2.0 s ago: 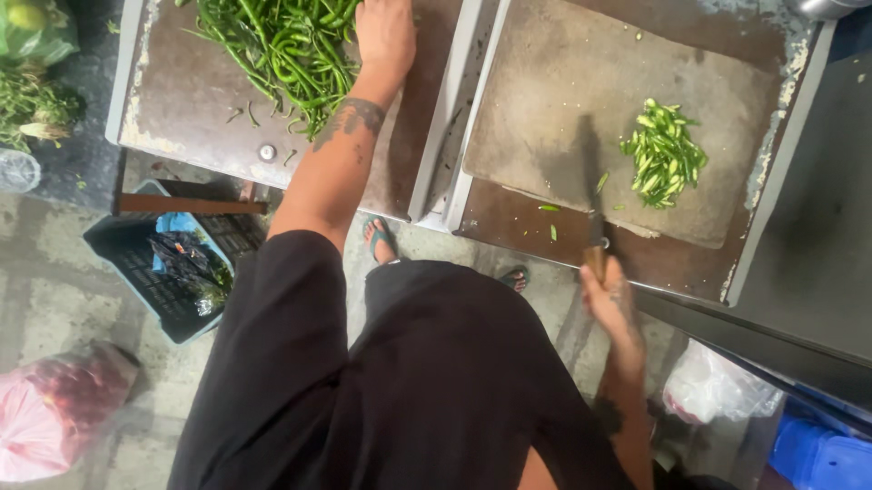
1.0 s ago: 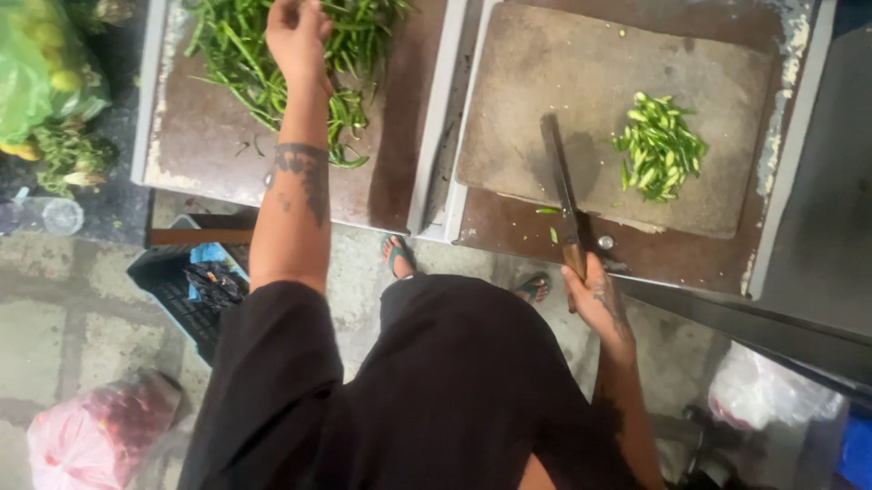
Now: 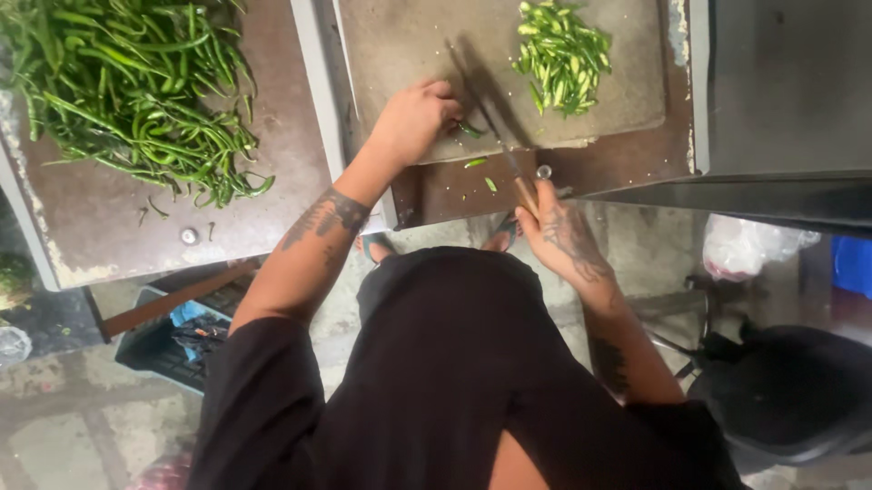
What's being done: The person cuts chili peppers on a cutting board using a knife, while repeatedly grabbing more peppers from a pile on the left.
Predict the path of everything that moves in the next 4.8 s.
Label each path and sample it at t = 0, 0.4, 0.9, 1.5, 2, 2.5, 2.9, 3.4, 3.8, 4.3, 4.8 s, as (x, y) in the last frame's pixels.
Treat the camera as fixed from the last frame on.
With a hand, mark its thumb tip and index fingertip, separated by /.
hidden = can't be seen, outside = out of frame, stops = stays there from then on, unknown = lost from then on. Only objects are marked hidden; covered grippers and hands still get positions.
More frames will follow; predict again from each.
wooden-handled knife: (496, 136) (489, 153) (472, 126) (466, 110) (462, 119) (459, 119) (487, 158) (471, 142) (496, 108) (501, 104) (494, 133)
left hand: (450, 122)/(457, 117) (451, 121)/(454, 119) (452, 126)/(455, 121) (439, 122)/(441, 107) (448, 126)/(452, 120) (443, 129)/(452, 118) (442, 132)/(446, 123) (447, 129)/(454, 116) (383, 105)/(387, 101) (185, 1)/outside (336, 85)/(321, 66)
right hand: (521, 210)/(535, 187) (512, 221)/(525, 206) (498, 206)/(516, 193) (488, 194)/(504, 182) (494, 197)/(506, 181) (483, 194)/(499, 183) (519, 224)/(536, 211) (500, 226)/(514, 216) (503, 186)/(513, 187) (502, 188)/(509, 187) (505, 209)/(507, 197)

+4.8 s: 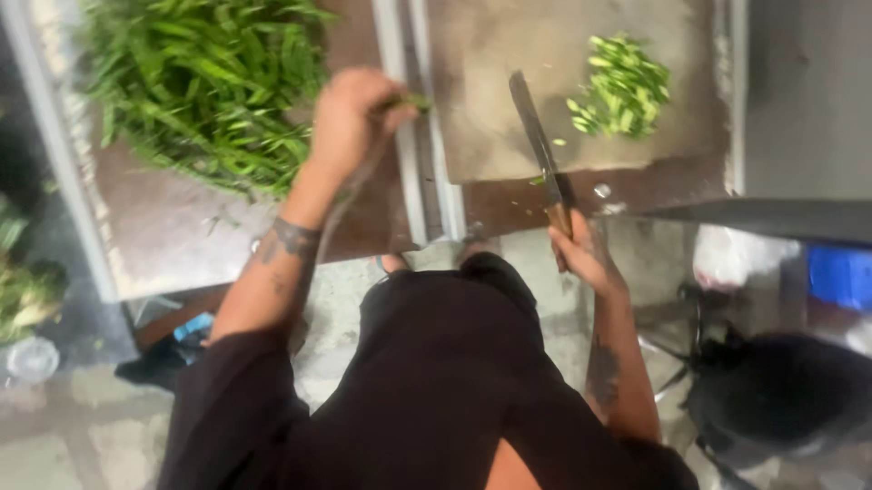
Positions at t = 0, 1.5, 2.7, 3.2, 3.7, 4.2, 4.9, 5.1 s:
green chili pepper: (409, 102) (538, 142) (539, 142) hidden hidden hidden hidden hidden
green chili pepper: hidden hidden hidden hidden hidden (424, 117) (517, 147) (521, 144)
left hand: (410, 112)/(399, 95) (525, 145)/(527, 140) (520, 149)/(520, 146) (482, 142)/(479, 139) (301, 69)/(296, 63) (418, 118)/(425, 107) (507, 146)/(510, 142) (507, 147)/(509, 143)
right hand: (552, 230)/(553, 218) (562, 230)/(574, 218) (563, 218)/(579, 207) (561, 216)/(573, 214) (564, 219)/(573, 218) (569, 223)/(581, 213) (556, 239)/(566, 218) (571, 236)/(584, 224)

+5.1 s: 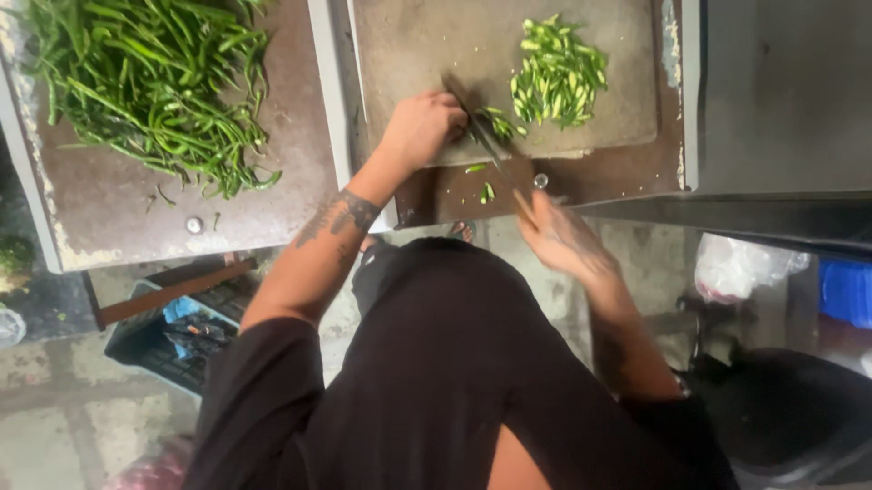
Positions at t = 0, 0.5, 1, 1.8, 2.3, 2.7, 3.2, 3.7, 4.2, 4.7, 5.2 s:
wooden-handled knife: (490, 150) (480, 154) (479, 146) (482, 158) (494, 128) (482, 152) (487, 139) (471, 135) (473, 167) (458, 135) (478, 163)
green chili pepper: hidden hidden hidden hidden hidden (274, 32) (459, 142) (461, 137) (453, 140) stops
left hand: (456, 132)/(458, 128) (452, 137)/(460, 134) (444, 136)/(451, 131) (451, 139)/(452, 136) (394, 89)/(397, 84) (267, 45)/(263, 37) (438, 134)/(443, 131) (437, 136)/(445, 131) (439, 141)/(446, 133) stops
right hand: (523, 226)/(537, 214) (493, 214)/(505, 203) (513, 224)/(526, 214) (517, 230)/(522, 222) (503, 204)/(510, 202) (499, 222)/(508, 218) (513, 218)/(530, 198) (499, 223)/(513, 213) (503, 235)/(510, 222) (487, 212)/(504, 201) (508, 228)/(522, 221)

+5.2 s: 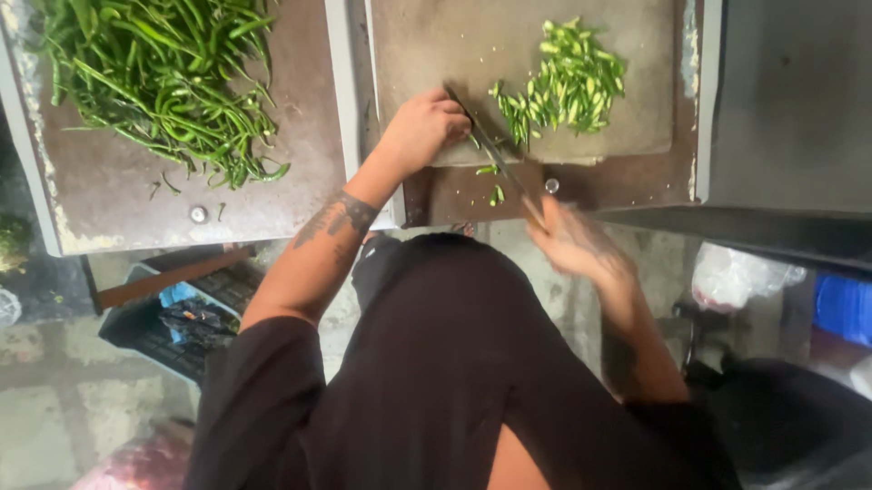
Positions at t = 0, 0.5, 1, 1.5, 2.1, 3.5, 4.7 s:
wooden-handled knife: (496, 157) (522, 126) (472, 140) (521, 137) (506, 156) (493, 151) (470, 115)
green chili pepper: hidden hidden hidden (437, 112) (480, 121) (471, 126) (464, 121)
left hand: (460, 136)/(464, 130) (352, 102)/(355, 90) (241, 36)/(240, 41) (399, 100)/(400, 91) (462, 114)/(470, 109) (449, 119)/(455, 117) (447, 124)/(456, 114)
right hand: (524, 223)/(539, 216) (525, 202)/(537, 202) (491, 215)/(500, 212) (525, 211)/(531, 206) (537, 231)/(547, 211) (520, 219)/(536, 209) (493, 196)/(508, 188)

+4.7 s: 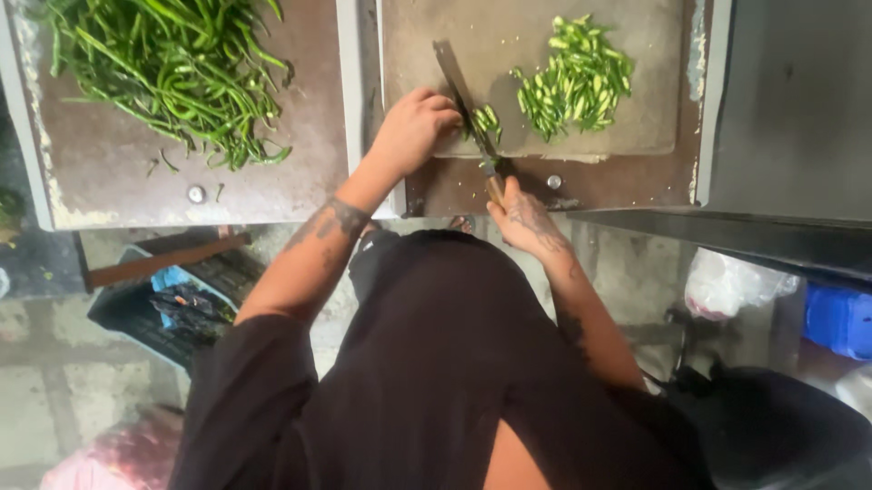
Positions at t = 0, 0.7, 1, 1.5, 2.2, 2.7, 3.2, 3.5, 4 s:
wooden-handled knife: (471, 122) (489, 164) (468, 120) (506, 120) (487, 146) (495, 140) (486, 125) (485, 146) (465, 117)
green chili pepper: hidden hidden hidden hidden (307, 4) (380, 49) (464, 124) stops
left hand: (449, 132)/(458, 123) (452, 134)/(459, 129) (447, 131)/(450, 122) (266, 17)/(270, 8) (283, 7)/outside (365, 59)/(365, 51) (447, 125)/(454, 112) stops
right hand: (492, 204)/(507, 197) (521, 242)/(535, 231) (487, 205)/(500, 198) (511, 198)/(523, 197) (500, 220)/(509, 214) (508, 216)/(516, 211) (504, 203)/(520, 194) (507, 224)/(515, 203) (488, 205)/(504, 198)

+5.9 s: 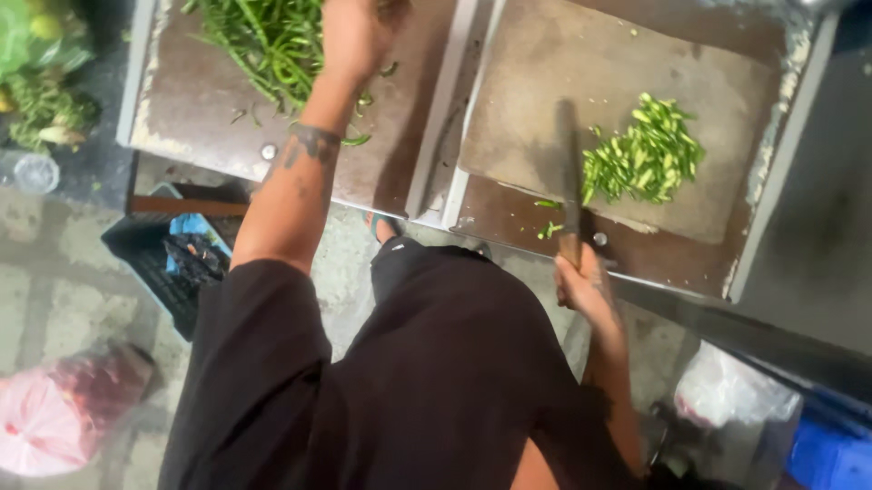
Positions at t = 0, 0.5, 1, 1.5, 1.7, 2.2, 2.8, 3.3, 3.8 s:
wooden-handled knife: (570, 188) (579, 177) (550, 175) (555, 183) (545, 164) (557, 192) (555, 160) (563, 164) (547, 177)
green chili pepper: (387, 7) (542, 159) (546, 165) (545, 165) (547, 163) (540, 159) (561, 153) hidden hidden
left hand: (427, 32)/(425, 23) (523, 164)/(537, 144) (528, 151)/(535, 151) (532, 156)/(535, 153) (533, 159)/(538, 155) (525, 152)/(532, 149) (541, 155)/(547, 152) (315, 32)/(323, 31) unknown
right hand: (561, 257)/(564, 253) (572, 258)/(588, 254) (559, 254)/(576, 246) (572, 256)/(584, 256) (546, 247)/(557, 240) (562, 263)/(576, 253) (540, 237)/(549, 235) (553, 240)/(562, 240) (542, 247)/(549, 246)

